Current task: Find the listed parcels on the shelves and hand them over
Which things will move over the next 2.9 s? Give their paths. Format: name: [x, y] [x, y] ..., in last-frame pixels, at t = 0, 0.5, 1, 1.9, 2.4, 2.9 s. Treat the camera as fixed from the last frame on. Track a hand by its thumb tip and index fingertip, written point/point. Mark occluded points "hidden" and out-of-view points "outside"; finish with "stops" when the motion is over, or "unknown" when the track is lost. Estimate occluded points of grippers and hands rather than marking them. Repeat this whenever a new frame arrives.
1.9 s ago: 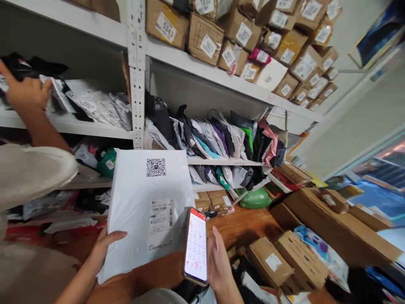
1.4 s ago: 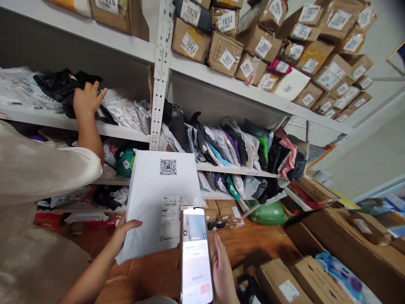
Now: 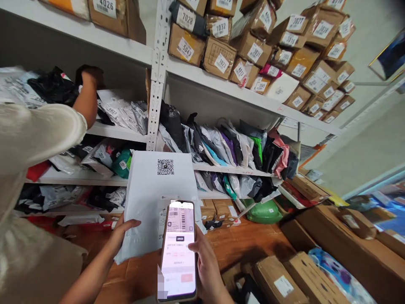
large white mailer with QR code: [158, 201] [159, 202] [167, 202] [253, 196] [345, 237] [386, 264]
smartphone: [179, 250] [194, 246] [206, 244] hidden hidden outside
left hand: [138, 220]/[137, 211] [137, 221]/[136, 210] [146, 218]/[142, 212] [237, 198]/[231, 192] [312, 223]/[307, 222] [348, 245]/[350, 246]
right hand: [189, 244]/[185, 220] [206, 234]/[203, 230] [217, 228]/[212, 227] unknown

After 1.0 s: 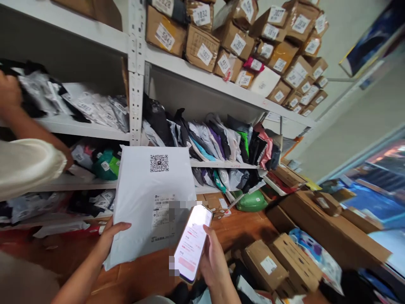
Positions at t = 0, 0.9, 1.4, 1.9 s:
large white mailer with QR code: [153, 203] [240, 190] [317, 219] [348, 238]
smartphone: [193, 242] hidden hidden outside
left hand: [130, 222]/[126, 216] [225, 192]/[220, 186] [291, 210]/[287, 209] [320, 226]/[321, 227]

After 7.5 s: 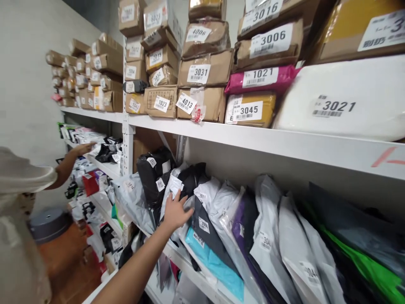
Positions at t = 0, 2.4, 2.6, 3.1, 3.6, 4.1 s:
smartphone: hidden [172, 216] [183, 211] [153, 256] [150, 288] [150, 273]
light blue-grey mailer labeled 5004: [171, 196] hidden [161, 191] [136, 211] stops

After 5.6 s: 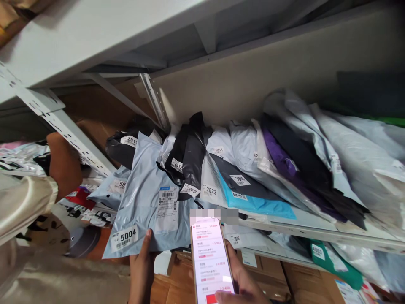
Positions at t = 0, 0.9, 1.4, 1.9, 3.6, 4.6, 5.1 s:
smartphone: [211, 262] [217, 263] [228, 272] [256, 280] outside outside outside
light blue-grey mailer labeled 5004: [151, 203] [156, 201] [159, 201] hidden [169, 244] hidden hidden
right hand: [220, 294]/[210, 237] [222, 292]/[218, 233] outside/[223, 238] outside/[248, 241] outside/[327, 278] outside outside

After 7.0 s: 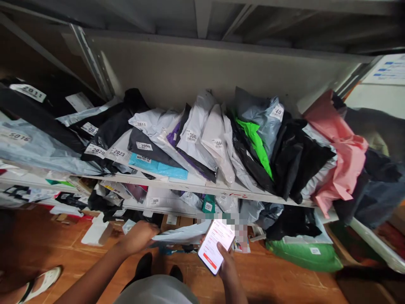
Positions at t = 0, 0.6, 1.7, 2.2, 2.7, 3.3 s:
smartphone: [216, 245] [232, 283] outside outside outside [230, 300]
light blue-grey mailer labeled 5004: [182, 234] [217, 254] [224, 278] [219, 269] [219, 268] [218, 260]
left hand: [154, 238]/[155, 239] [188, 201]/[190, 196] [192, 185]/[191, 182] unknown
right hand: [216, 241]/[212, 235] [224, 275]/[224, 268] outside [228, 298]/[228, 296] [230, 300]/[229, 297] [227, 288]/[224, 286]

